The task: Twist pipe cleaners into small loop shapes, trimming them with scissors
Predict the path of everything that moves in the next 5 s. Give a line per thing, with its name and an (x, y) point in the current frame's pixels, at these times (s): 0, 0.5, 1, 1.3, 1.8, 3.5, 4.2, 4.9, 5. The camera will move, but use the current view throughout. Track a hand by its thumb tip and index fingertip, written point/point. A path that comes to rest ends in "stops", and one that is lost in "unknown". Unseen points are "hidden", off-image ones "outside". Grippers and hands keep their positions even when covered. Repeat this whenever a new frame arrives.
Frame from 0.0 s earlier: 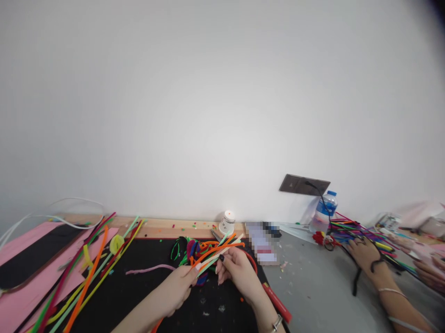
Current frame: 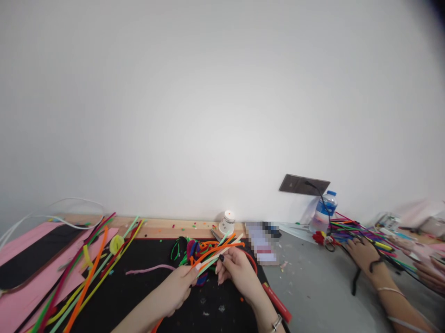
bundle of orange and green pipe cleaners: (203, 263) (204, 263) (203, 262) (205, 262) (217, 277) (195, 266) (187, 270) (177, 260) (184, 262)
right hand: (220, 256)/(220, 259) (221, 256)/(220, 262) (224, 248)/(228, 253) (228, 250)/(229, 249) (236, 242)/(233, 255) (194, 287)/(193, 290) (187, 296)/(180, 287) (198, 278)/(200, 254) (188, 291)/(187, 264)

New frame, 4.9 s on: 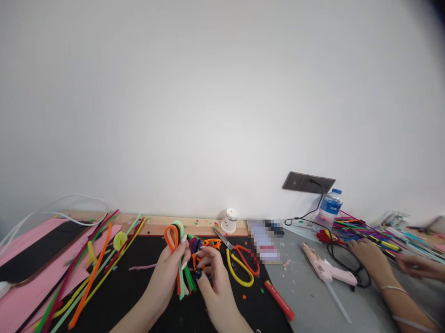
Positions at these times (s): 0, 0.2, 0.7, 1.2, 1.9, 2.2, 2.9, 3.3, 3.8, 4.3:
bundle of orange and green pipe cleaners: (179, 257) (186, 259) (185, 260) (192, 261) (209, 271) (209, 272) (205, 280) (209, 278) (210, 277) (188, 269)
left hand: (191, 238)/(188, 252) (198, 245)/(194, 254) (199, 245)/(194, 251) (202, 258)/(200, 252) (198, 277)/(207, 262) (205, 280)/(214, 260) (215, 288)/(218, 267) (213, 288)/(221, 274) (214, 272)/(209, 247) (202, 248)/(206, 254)
right hand: (200, 275)/(202, 251) (191, 288)/(189, 261) (188, 283)/(181, 267) (206, 275)/(218, 242) (211, 264)/(209, 254) (216, 260)/(209, 259) (211, 261)/(200, 260) (203, 265)/(198, 264) (211, 259)/(207, 261) (233, 250)/(233, 239)

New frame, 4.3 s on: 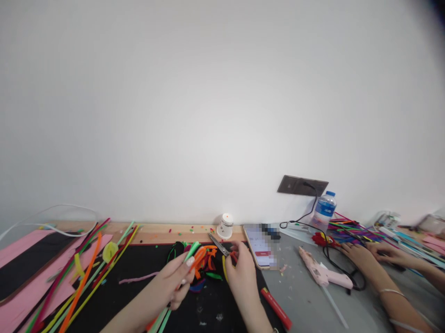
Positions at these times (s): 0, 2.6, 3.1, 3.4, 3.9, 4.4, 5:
bundle of orange and green pipe cleaners: (181, 280) (182, 264) (176, 260) stops
scissors with red and yellow handles: (230, 258) (214, 284) (208, 280) (208, 281) (208, 282) (209, 283) (212, 280)
left hand: (195, 257)/(199, 263) (190, 259)/(196, 257) (185, 254)/(192, 261) (183, 257)/(189, 256) (181, 256)/(190, 251) (177, 257)/(186, 245) (178, 256)/(188, 249)
right hand: (228, 257)/(228, 246) (234, 266)/(214, 318) (219, 271)/(200, 300) unknown

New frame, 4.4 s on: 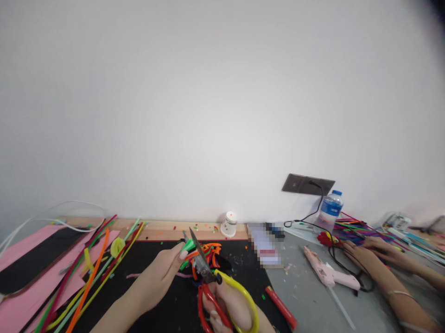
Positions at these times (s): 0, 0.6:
right hand: (217, 273)/(208, 309) (224, 270)/(218, 303)

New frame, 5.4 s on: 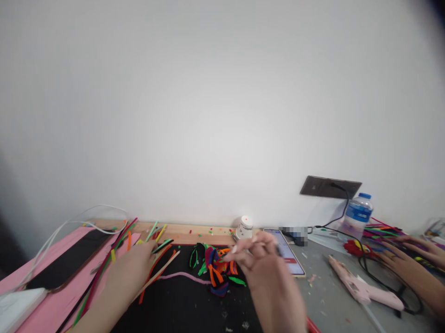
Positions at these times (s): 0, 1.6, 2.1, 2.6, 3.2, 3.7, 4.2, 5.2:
bundle of orange and green pipe cleaners: (152, 270) (144, 281) stops
pair of light green pipe cleaners: hidden (162, 224) (159, 233) (156, 242) (209, 287) (206, 296) (208, 297) (210, 296)
dark green pipe cleaner: hidden hidden hidden hidden (201, 289) (179, 286) (177, 290) (172, 299)
left hand: (154, 251)/(156, 253) (159, 226)/(162, 228) unknown
right hand: (274, 267)/(261, 258) (227, 268)/(220, 284) (225, 269)/(219, 286) (225, 268)/(219, 285) (218, 271)/(220, 277) (224, 269)/(228, 276) (219, 275)/(224, 280) (215, 275)/(221, 288)

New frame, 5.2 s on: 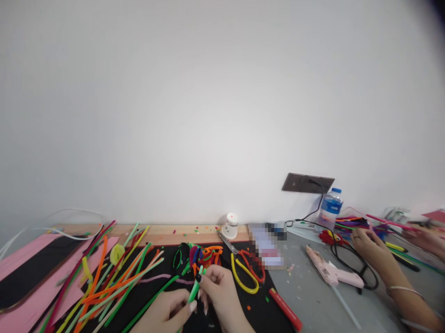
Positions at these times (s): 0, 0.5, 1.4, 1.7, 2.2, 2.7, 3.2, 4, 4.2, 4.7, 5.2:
pair of light green pipe cleaners: (193, 295) (192, 304) (193, 306) (189, 312) (186, 307) (185, 303) (186, 306) (187, 311) (187, 310) (190, 303) (193, 301)
right hand: (198, 273)/(204, 285) (195, 278)/(199, 290) (191, 286)/(197, 290) (191, 285)/(197, 291) (188, 286)/(195, 287) (196, 275)/(200, 285) (192, 280)/(199, 288) (194, 292)/(196, 304) (195, 294)/(197, 305) (197, 288)/(196, 301) (194, 285)/(198, 301)

